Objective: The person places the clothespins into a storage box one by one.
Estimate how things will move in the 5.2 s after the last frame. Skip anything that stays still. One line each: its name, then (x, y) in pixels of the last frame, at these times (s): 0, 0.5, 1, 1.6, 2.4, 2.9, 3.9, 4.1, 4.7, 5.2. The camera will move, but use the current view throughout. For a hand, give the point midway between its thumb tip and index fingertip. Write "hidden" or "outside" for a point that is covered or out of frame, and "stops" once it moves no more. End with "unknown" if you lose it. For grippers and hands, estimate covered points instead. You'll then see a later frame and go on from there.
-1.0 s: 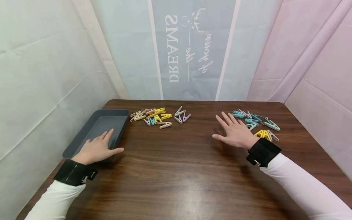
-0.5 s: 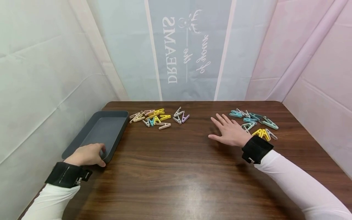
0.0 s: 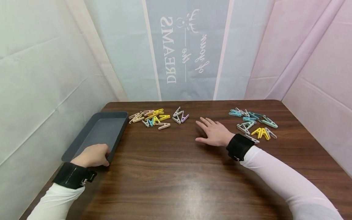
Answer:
dark gray rectangular tray: (97, 136) (104, 138) (114, 139) (120, 142) (121, 145) (121, 145) (129, 148) (136, 147) (155, 147) (167, 147)
left hand: (106, 165) (122, 164) (144, 157) (148, 150) (114, 128) (109, 126) unknown
right hand: (199, 131) (191, 136) unknown

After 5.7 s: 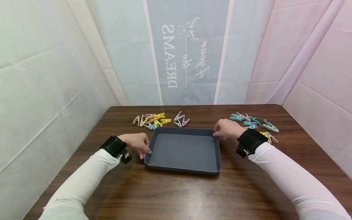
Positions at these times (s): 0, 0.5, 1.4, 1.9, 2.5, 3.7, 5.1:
dark gray rectangular tray: (184, 150) (200, 147) stops
left hand: (149, 154) (166, 154) (170, 144) stops
right hand: (218, 136) (231, 131) (231, 130) (232, 128) (245, 118) (235, 119) (213, 118)

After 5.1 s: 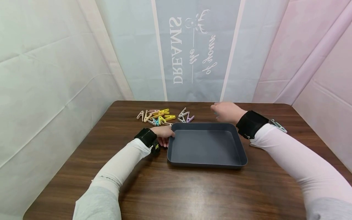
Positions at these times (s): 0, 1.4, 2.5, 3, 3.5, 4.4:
small pale gray clothespin: (246, 115) (246, 115) hidden hidden hidden (223, 105)
right hand: (219, 116) (223, 134) (245, 111) unknown

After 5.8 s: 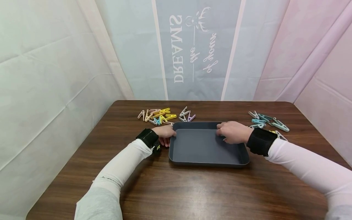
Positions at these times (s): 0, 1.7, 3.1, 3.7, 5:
small pale gray clothespin: (255, 115) hidden (231, 97) hidden hidden
right hand: (225, 139) (255, 114) (232, 99) (222, 135) (228, 139)

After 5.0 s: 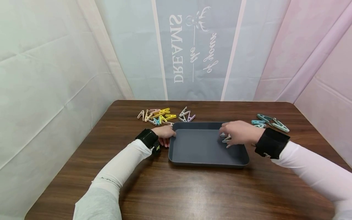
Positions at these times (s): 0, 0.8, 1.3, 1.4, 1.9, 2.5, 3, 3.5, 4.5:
large dark teal clothespin: (265, 119) (265, 119) (265, 118) (264, 118) (265, 116) (250, 102) (225, 118) (225, 144) (228, 150)
right hand: (228, 140) (269, 109) (274, 119) (274, 119) (273, 119) (256, 105) (233, 121) (231, 146) (234, 151)

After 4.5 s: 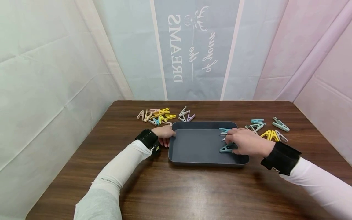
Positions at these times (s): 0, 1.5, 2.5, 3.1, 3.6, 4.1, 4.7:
large mint green clothespin: (281, 125) (281, 125) hidden (274, 111) (257, 109) (235, 134) (233, 154)
right hand: (234, 150) (279, 113) unknown

